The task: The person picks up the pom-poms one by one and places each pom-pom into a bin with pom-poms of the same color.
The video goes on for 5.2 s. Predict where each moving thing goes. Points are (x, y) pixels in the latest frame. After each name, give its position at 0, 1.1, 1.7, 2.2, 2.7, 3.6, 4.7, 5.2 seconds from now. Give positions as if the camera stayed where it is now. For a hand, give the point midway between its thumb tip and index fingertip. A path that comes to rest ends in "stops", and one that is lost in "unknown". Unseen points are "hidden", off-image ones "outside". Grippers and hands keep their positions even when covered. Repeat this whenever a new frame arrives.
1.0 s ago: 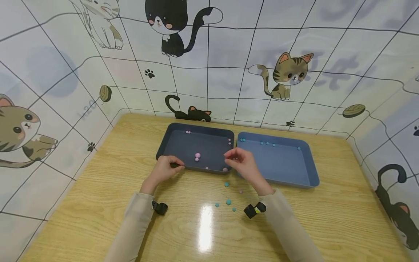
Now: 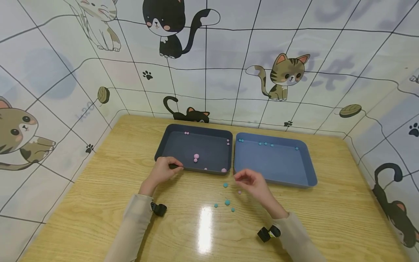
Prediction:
small pink pom-pom: (240, 192) (240, 192) (239, 194) (238, 193) (238, 193) (233, 187) (223, 166) (221, 158)
right hand: (238, 181) (239, 192) (239, 194) (239, 194) (239, 193) (233, 186) (224, 165) (222, 156)

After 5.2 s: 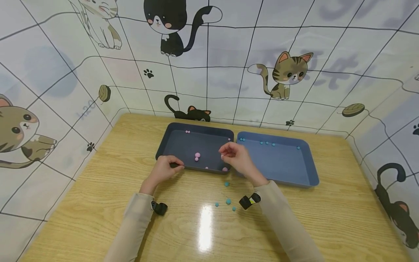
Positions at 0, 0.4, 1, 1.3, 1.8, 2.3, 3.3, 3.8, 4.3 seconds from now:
small pink pom-pom: (222, 157) (219, 153) (216, 148) (214, 145) (200, 162) hidden hidden hidden hidden
left hand: (186, 167) (186, 167) (186, 167) (186, 167) (186, 167) (186, 167) (194, 166) (208, 175) (221, 189)
right hand: (223, 155) (220, 151) (217, 145) (215, 142) (217, 141) (228, 146) (268, 162) (277, 173) (278, 179)

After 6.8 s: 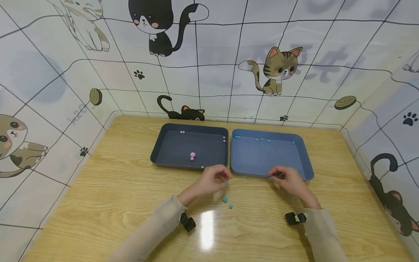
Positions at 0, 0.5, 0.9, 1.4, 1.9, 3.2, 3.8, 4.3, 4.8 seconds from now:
small teal pom-pom: (227, 182) (230, 175) (235, 167) (241, 158) (250, 151) hidden hidden hidden hidden
left hand: (231, 182) (234, 173) (239, 166) (245, 156) (254, 149) (238, 169) (235, 179) (232, 185) (228, 186)

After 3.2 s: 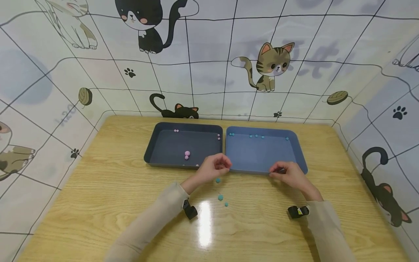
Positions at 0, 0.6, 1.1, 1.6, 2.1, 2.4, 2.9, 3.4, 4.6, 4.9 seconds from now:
large teal pom-pom: (218, 180) (218, 180) (218, 180) (217, 182) (214, 182) (214, 184) (219, 183) (227, 177) (239, 158) (242, 156)
left hand: (233, 167) (230, 177) (226, 183) (223, 184) (219, 184) (217, 185) (223, 184) (231, 177) (244, 158) (246, 156)

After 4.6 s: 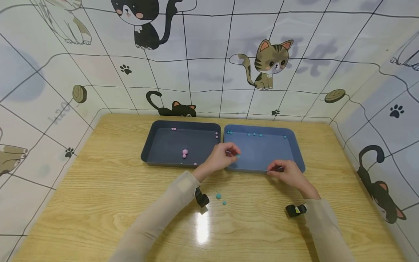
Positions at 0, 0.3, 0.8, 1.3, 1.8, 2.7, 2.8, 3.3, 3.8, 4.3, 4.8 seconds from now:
large teal pom-pom: (238, 156) (240, 155) (243, 153) (235, 152) (227, 151) stops
large teal pom-pom: (219, 196) (219, 196) (219, 196) (219, 196) (219, 196) (219, 196) (219, 196) (218, 195) (218, 195) (219, 193) (224, 185)
left hand: (242, 156) (244, 154) (247, 152) (245, 152) (236, 168) (226, 186) (225, 188) (223, 194) (224, 195) (224, 193) (229, 185)

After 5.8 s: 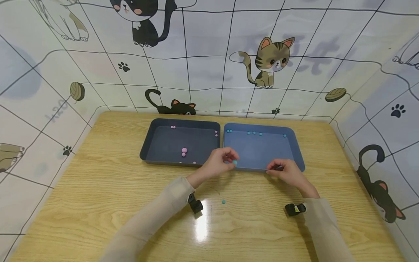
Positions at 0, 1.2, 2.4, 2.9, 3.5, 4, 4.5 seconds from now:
left hand: (240, 162) (246, 150) (235, 180) (231, 190) (230, 198) (229, 201) (228, 201)

